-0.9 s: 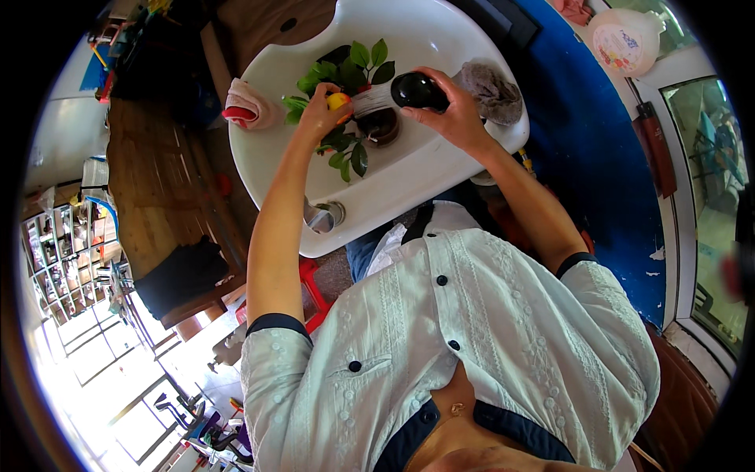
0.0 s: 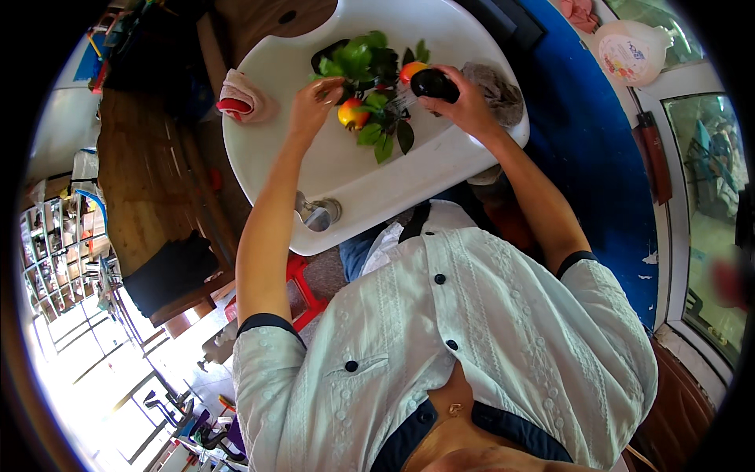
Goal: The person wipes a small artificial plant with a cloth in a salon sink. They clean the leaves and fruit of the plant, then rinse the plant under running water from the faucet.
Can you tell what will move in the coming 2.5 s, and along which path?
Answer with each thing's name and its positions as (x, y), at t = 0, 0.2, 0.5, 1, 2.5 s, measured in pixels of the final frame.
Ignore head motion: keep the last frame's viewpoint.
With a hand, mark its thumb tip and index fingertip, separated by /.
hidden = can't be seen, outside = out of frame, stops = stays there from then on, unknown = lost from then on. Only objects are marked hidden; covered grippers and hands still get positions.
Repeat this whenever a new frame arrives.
small artificial fruit plant: (377, 92) (373, 93) (373, 93) (388, 84) (428, 43)
black handheld sprayer head: (433, 85) (451, 98) (449, 102) (457, 111) hidden
chrome faucet lever: (311, 212) (311, 212) (311, 212) (320, 205) (337, 212)
left hand: (341, 91)/(342, 82) (299, 126)/(301, 116) (288, 173)/(296, 163) (302, 156)/(320, 151) (298, 121)/(292, 102)
right hand: (424, 100)/(432, 71) (438, 109)/(444, 81) (446, 108)/(447, 81) (372, 142)/(374, 133) (412, 91)/(404, 86)

